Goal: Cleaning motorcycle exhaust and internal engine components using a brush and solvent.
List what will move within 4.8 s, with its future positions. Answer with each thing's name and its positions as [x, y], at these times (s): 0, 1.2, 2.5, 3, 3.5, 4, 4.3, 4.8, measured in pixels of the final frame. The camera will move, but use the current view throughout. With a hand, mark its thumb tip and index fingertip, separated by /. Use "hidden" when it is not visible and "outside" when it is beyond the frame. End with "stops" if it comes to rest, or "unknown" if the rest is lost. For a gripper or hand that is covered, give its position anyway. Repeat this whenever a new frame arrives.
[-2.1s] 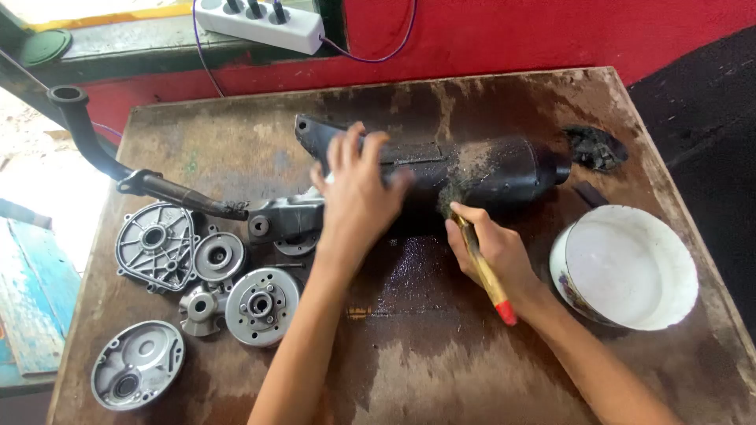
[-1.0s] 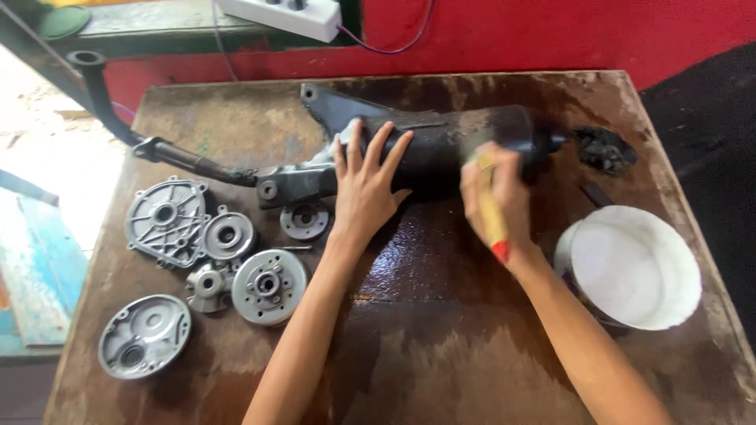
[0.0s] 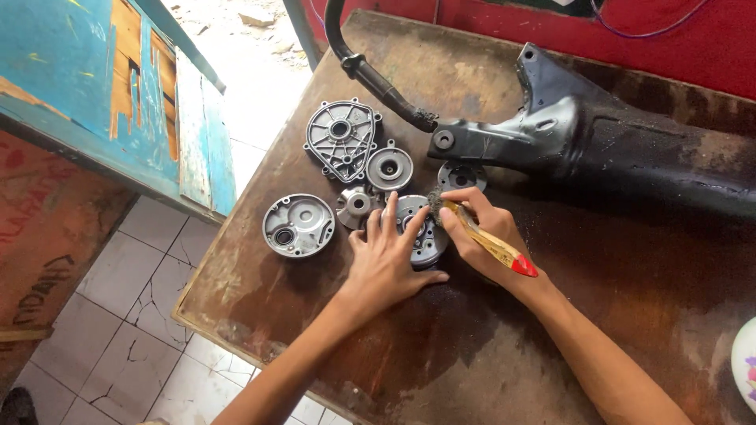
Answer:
wooden paintbrush with red tip: [484, 240] outside [694, 306] [692, 306] [690, 302] [688, 304] [682, 314] [677, 317]
round silver flywheel rotor: [416, 231] [531, 299] [569, 258] stops
left hand: [444, 283]/[425, 204] [535, 343]/[572, 274] [571, 301]/[587, 226] [573, 306]/[588, 229] [571, 304]/[586, 225] [589, 309]/[574, 226] [570, 303]/[570, 230] [563, 305]/[572, 231]
right hand: [447, 211]/[448, 195] outside [665, 264]/[655, 263] [663, 265]/[654, 262] [663, 261]/[654, 260] [659, 265]/[648, 261] [643, 275]/[634, 275] [632, 283]/[627, 288]

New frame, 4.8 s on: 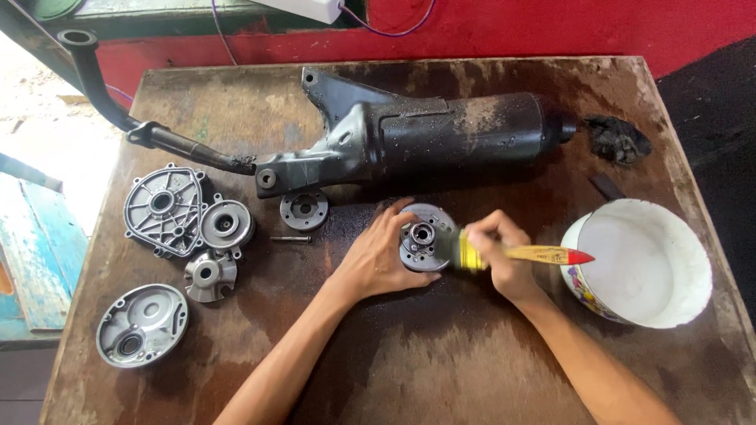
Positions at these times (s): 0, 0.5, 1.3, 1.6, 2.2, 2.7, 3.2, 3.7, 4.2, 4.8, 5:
wooden paintbrush with red tip: [514, 253] [506, 252] [516, 243] [518, 247] [509, 250] [509, 250] [505, 260] [505, 253] [502, 249] [508, 241] [494, 246]
left hand: [432, 281]/[414, 213] [440, 273]/[413, 212] [449, 280]/[413, 215] [438, 278]/[412, 220] [435, 285]/[408, 215] [440, 279]/[410, 218] [416, 294]/[409, 230] [420, 296]/[413, 227] [423, 296]/[416, 215] stops
right hand: [474, 239]/[475, 243] [468, 239]/[464, 240] [480, 230]/[477, 235] [480, 230]/[477, 233] [469, 234]/[470, 235] [473, 234]/[472, 238] [465, 244]/[466, 246] [467, 235]/[467, 239] [465, 230]/[465, 227] [471, 230]/[468, 234] [457, 230]/[459, 226]

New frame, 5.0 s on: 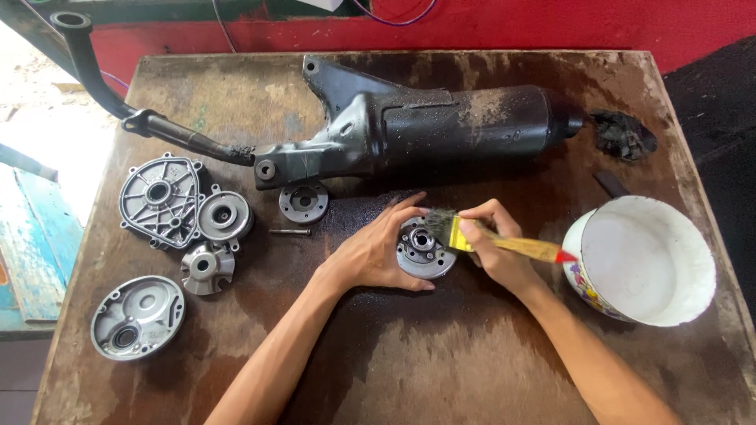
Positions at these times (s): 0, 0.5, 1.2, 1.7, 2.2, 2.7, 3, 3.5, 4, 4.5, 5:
wooden paintbrush with red tip: [501, 242] [514, 240] [515, 256] stops
right hand: [463, 226]/[465, 222] [475, 229]/[473, 230] [475, 240]/[476, 241] [474, 247]/[474, 248] [470, 246]/[472, 246] [468, 252]/[469, 252] [471, 246]/[472, 248] [472, 248]/[472, 250] [470, 251]/[470, 251] [471, 244]/[472, 244] [470, 240]/[473, 240]

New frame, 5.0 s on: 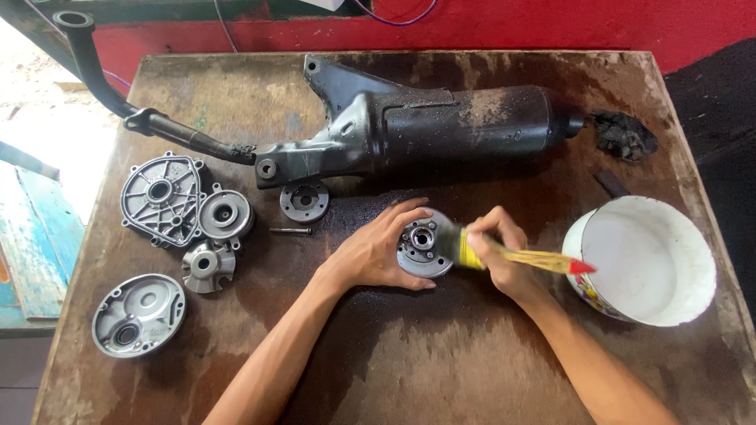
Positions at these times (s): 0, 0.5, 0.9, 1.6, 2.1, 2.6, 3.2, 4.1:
right hand: [472, 237]/[475, 237] [471, 235]/[474, 233] [479, 228]/[477, 229] [474, 248]/[474, 247] [475, 241]/[478, 241] [478, 239]/[479, 239] [476, 246]/[476, 249] [480, 223]/[479, 221]

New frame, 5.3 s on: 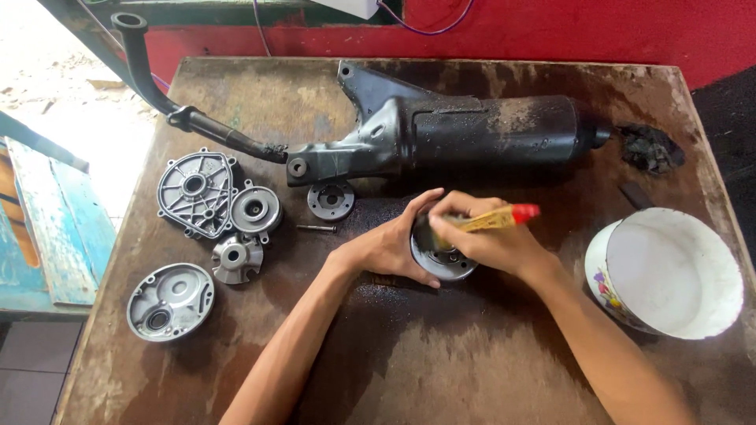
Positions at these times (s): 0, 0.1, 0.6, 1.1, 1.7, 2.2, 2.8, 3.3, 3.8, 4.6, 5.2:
wooden paintbrush with red tip: [472, 224] [467, 225] [465, 218] [469, 224] [504, 244] [534, 242] [595, 239] [690, 244] [607, 266] [535, 247] [551, 259]
left hand: [435, 288]/[438, 185] [433, 285]/[436, 181] [435, 287]/[438, 180] [435, 288]/[438, 185] [434, 289]/[441, 184] [438, 287]/[446, 188] [448, 285]/[448, 194] [445, 286]/[441, 200] [451, 287]/[447, 198] stops
right hand: [437, 224]/[434, 220] [432, 212]/[435, 209] [436, 208]/[437, 204] [442, 209]/[446, 207] [462, 236]/[460, 228] [492, 233]/[494, 230] [538, 216]/[541, 215] [651, 240]/[656, 238] [544, 240]/[543, 235] [492, 229]/[494, 230] [505, 238]/[501, 238]

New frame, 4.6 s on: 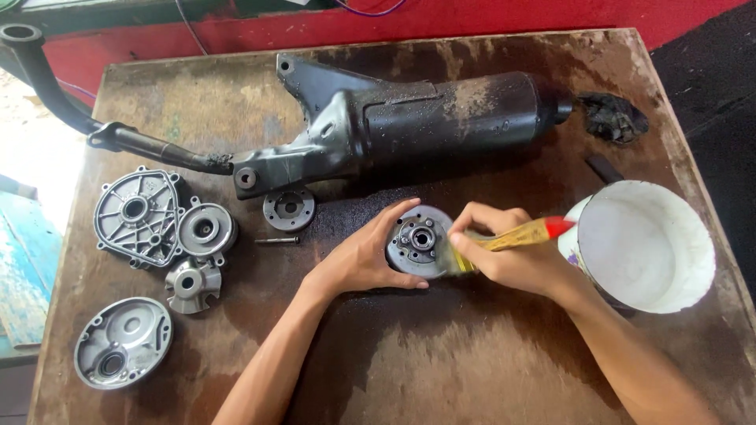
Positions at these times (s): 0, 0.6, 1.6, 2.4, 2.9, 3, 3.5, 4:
wooden paintbrush with red tip: [502, 242] [520, 251] [522, 247] [517, 258] [515, 259] [511, 244] [520, 248] [516, 253]
right hand: [457, 227]/[460, 227] [472, 234]/[469, 234] [478, 229]/[473, 231] [470, 236]/[469, 236] [471, 233]/[471, 234] [473, 226]/[472, 226] [472, 234]/[470, 236] [474, 236]/[474, 238]

